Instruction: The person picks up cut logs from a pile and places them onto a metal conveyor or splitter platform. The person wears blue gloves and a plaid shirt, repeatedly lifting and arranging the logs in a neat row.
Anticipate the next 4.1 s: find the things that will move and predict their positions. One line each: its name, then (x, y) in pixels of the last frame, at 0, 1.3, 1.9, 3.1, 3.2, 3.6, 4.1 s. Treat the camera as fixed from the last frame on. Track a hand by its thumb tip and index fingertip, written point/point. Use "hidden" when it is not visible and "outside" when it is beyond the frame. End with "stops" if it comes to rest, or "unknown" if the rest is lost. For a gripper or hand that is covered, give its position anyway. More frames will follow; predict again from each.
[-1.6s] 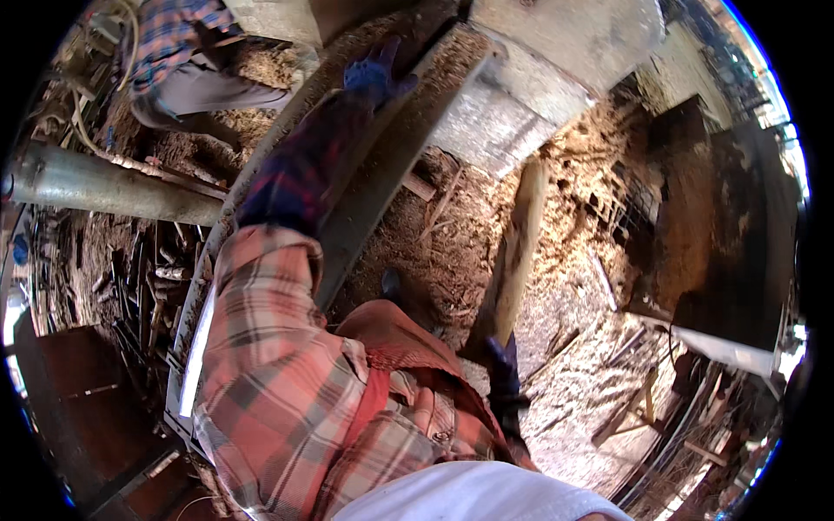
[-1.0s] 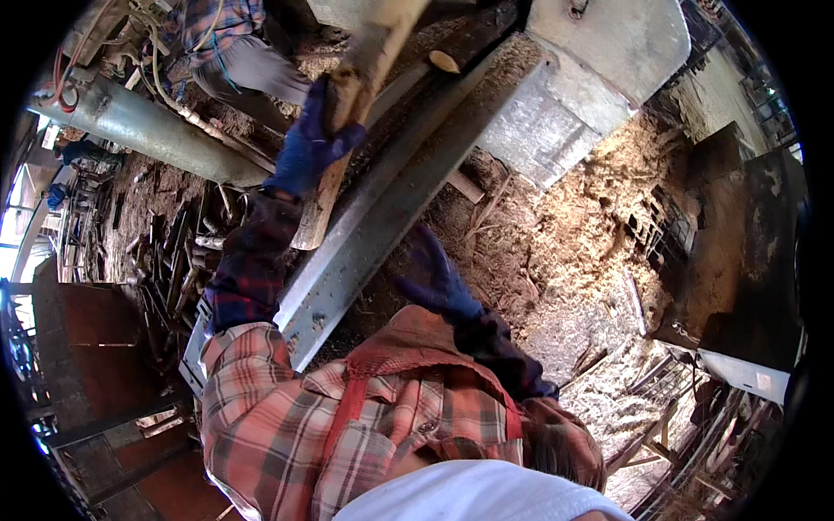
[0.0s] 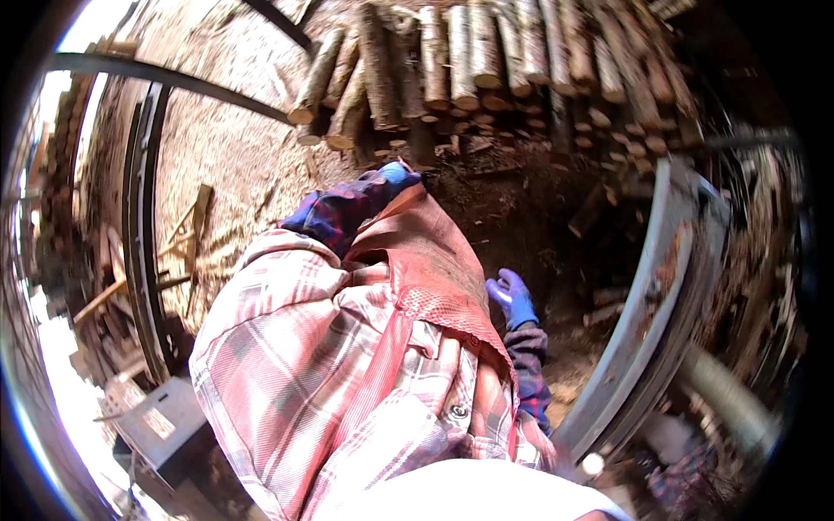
rough reddish-brown log: (378, 65) (493, 163) outside outside outside outside hidden
log with shaggy peeling bark: (409, 68) (535, 205) (453, 431) (596, 498) (630, 498) (621, 469) (609, 489)
left hand: (419, 174)/(411, 175) (458, 190)/(475, 175) (587, 506)/(616, 509) (606, 495)/(609, 489) (639, 490)/(648, 494) (612, 466)/(621, 484) (491, 312)/(484, 301)
right hand: (489, 277)/(503, 264) (526, 269)/(521, 255) (439, 441)/(443, 430) (506, 486)/(513, 479) (511, 473)/(515, 467) (531, 431)/(537, 428) (518, 397)/(521, 391)

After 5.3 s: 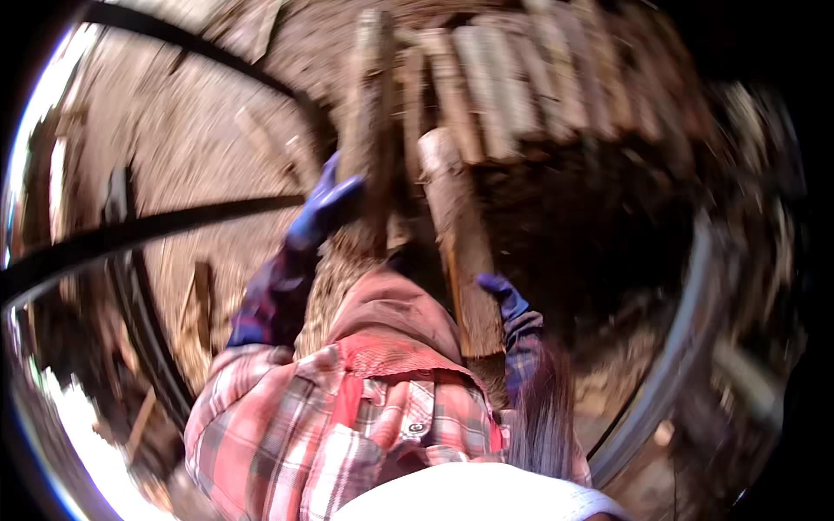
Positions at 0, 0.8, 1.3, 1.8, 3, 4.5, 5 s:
long brown log: (362, 169) (710, 434) (665, 443) (687, 442) stops
thick brown log: (459, 247) (477, 449) (483, 417) (559, 512) (731, 336) hidden (642, 513)
thick log with chipped bark: hidden hidden hidden hidden hidden (378, 176) (601, 245)
slim log with a bare patch: hidden hidden hidden hidden hidden (446, 140) (659, 310)
left hand: (338, 183)/(354, 166) (701, 389)/(729, 398) (676, 381)/(687, 403) (568, 479)/(550, 471) (701, 339)/(715, 355) (370, 193)/(363, 181) (547, 271)/(550, 235)
right hand: (483, 278)/(469, 273) (474, 452)/(478, 431) (471, 428)/(479, 410) (549, 451)/(557, 435) (613, 308)/(611, 296) (485, 178)/(463, 189) (619, 285)/(601, 271)

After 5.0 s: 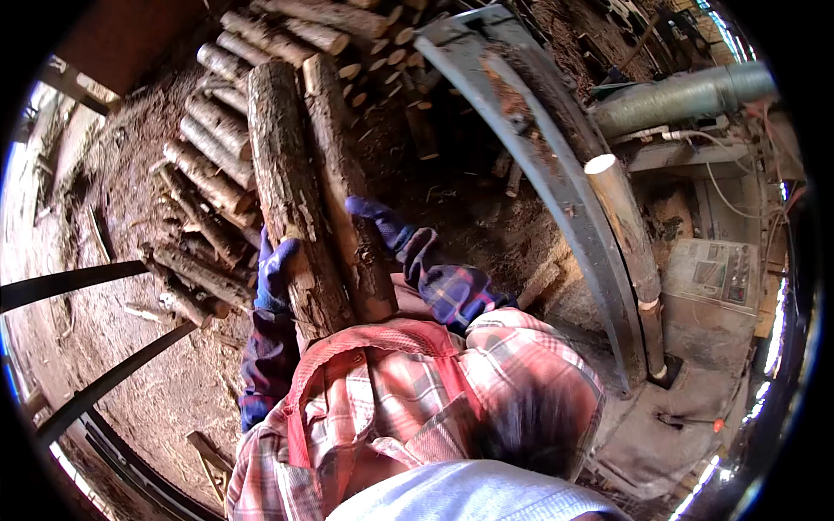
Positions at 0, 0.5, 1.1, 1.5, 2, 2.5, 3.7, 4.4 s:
thick log with chipped bark: (289, 195) (307, 175) (480, 128) (521, 206) (618, 330) (527, 181) (297, 34) (297, 34)
slim log with a bare patch: (349, 189) (489, 81) (568, 190) (650, 263) (650, 263) (650, 263) hidden hidden
gray-brown log: hidden hidden hidden hidden hidden hidden (130, 151) (160, 188)
left hand: (286, 244)/(278, 220) (398, 221)/(315, 135) (504, 185)/(484, 110) (497, 214)/(493, 179) (611, 333)/(609, 320) (536, 170)/(530, 151) (217, 248)/(214, 242) (176, 207)/(188, 201)
right hand: (351, 201)/(342, 204) (487, 116)/(506, 83) (525, 157)/(542, 135) (580, 216)/(556, 191) (628, 341)/(619, 318) (528, 241)/(543, 196) (211, 159)/(215, 119) (198, 200)/(203, 199)

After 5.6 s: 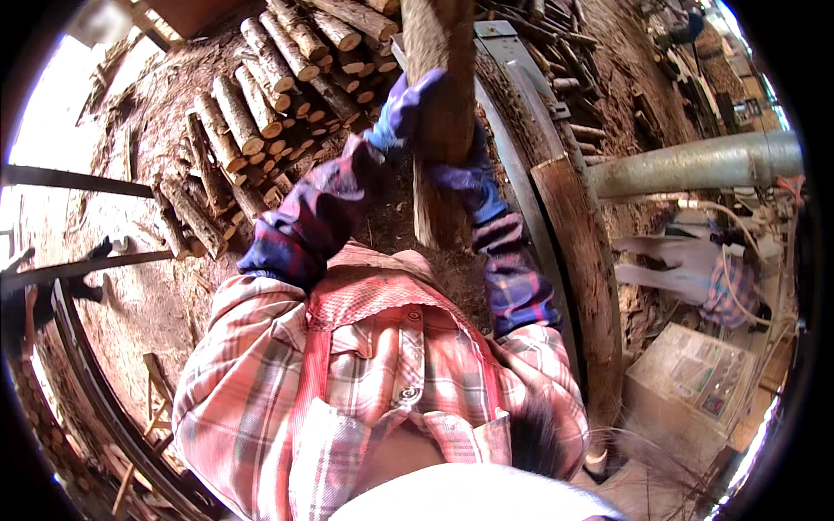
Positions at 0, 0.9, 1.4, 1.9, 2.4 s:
gray-brown log: (440, 117) (313, 14) stops
knotty brown log: (254, 52) (254, 52) (255, 46) (257, 69) (385, 67)
left hand: (419, 89)/(441, 62) (271, 174)/(276, 181) (264, 175)/(268, 185) (264, 97)/(281, 97) (376, 55)/(397, 42)
right hand: (443, 159)/(473, 115) (351, 57)/(359, 31) (284, 70)/(296, 52) (277, 104)/(290, 102) (386, 120)/(421, 78)

